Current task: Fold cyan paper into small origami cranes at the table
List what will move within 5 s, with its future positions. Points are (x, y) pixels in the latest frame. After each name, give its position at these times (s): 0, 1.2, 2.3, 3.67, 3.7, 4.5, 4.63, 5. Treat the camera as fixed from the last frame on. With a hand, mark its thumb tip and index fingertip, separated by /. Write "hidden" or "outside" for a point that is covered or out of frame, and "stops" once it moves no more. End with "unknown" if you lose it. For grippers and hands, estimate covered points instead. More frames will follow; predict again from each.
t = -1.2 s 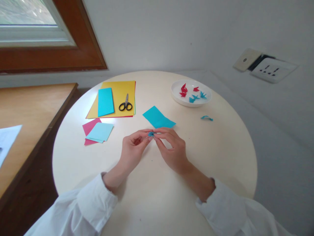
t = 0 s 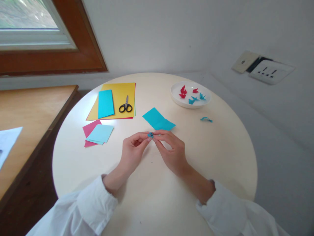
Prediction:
left hand: (154, 138)/(153, 139) (152, 139)/(150, 138) (153, 137)/(151, 137) (154, 138)/(153, 138) (154, 138)/(153, 137) (155, 137)/(149, 132) (155, 137)/(151, 135) (152, 137)/(151, 136)
right hand: (155, 138)/(153, 140) (157, 140)/(151, 141) (154, 137)/(154, 137) (154, 135)/(155, 135) (155, 135)/(155, 135) (153, 136)/(155, 134) (152, 136)/(154, 135) (151, 137)/(152, 136)

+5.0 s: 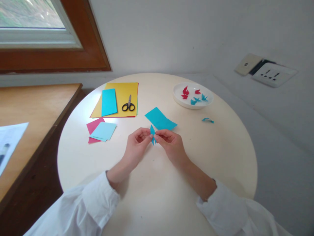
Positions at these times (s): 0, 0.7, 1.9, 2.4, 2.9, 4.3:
small folded cyan paper crane: (153, 134) (154, 134) (155, 135) (154, 135) (153, 135) (156, 140)
left hand: (155, 135)/(153, 135) (155, 136)/(153, 135) (156, 136)/(152, 136) (156, 137)/(153, 137) (156, 136)/(151, 138) (159, 143)/(158, 146)

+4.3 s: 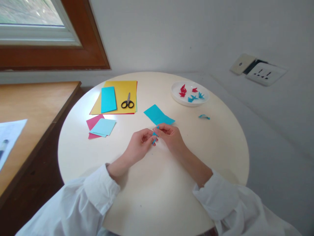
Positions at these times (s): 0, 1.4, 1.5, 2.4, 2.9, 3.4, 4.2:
left hand: (158, 137)/(156, 141) (164, 140)/(159, 145) (164, 139)/(161, 147) (163, 141)/(157, 151) (163, 139)/(158, 152) (162, 139)/(158, 152) (155, 131)/(153, 135)
right hand: (153, 130)/(157, 134) (157, 128)/(163, 135) (155, 129)/(163, 136) (156, 128)/(163, 136) (157, 127)/(164, 135) (155, 128)/(163, 136) (153, 131)/(155, 129)

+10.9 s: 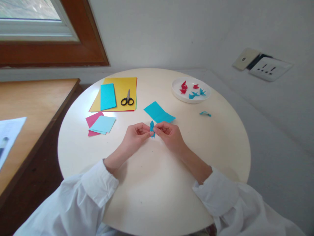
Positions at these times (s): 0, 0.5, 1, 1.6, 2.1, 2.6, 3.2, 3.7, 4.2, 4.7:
small folded cyan paper crane: (153, 129) (153, 128) (156, 134) (156, 138) (154, 132) (155, 131) (155, 130) (153, 126) stops
left hand: (156, 133)/(151, 134) (155, 132)/(153, 132) (158, 140)/(158, 141) (159, 144)/(158, 148) (155, 138)/(155, 139) (156, 132)/(153, 132) (157, 132)/(154, 130) (155, 130)/(152, 131) (156, 129)/(151, 131) (156, 129)/(148, 130)
right hand: (152, 129)/(154, 131) (155, 128)/(154, 130) (156, 133)/(157, 135) (157, 139)/(160, 141) (157, 132)/(158, 135) (156, 130)/(157, 133) (156, 130)/(155, 129) (153, 131)/(154, 131) (153, 130)/(155, 131) (152, 129)/(156, 123)

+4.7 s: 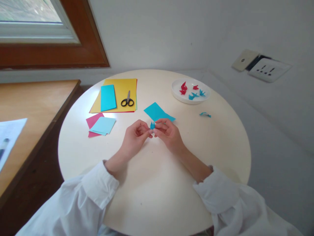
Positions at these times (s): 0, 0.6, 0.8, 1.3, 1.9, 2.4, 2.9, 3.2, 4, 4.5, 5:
left hand: (156, 130)/(148, 131) (158, 134)/(151, 131) (157, 134)/(156, 138) (157, 134)/(152, 142) (158, 135)/(153, 142) (155, 130)/(154, 136) (154, 129)/(153, 135) (155, 130)/(155, 134) (154, 130)/(156, 133) (153, 130)/(155, 134) (153, 129)/(154, 129)
right hand: (152, 130)/(156, 124) (154, 129)/(159, 124) (154, 129)/(159, 124) (154, 129)/(156, 123) (155, 128)/(159, 134) (159, 124)/(155, 122) (155, 130)/(154, 123) (155, 131)/(154, 123) (155, 131)/(153, 121) (155, 131)/(153, 122) (155, 131)/(156, 126)

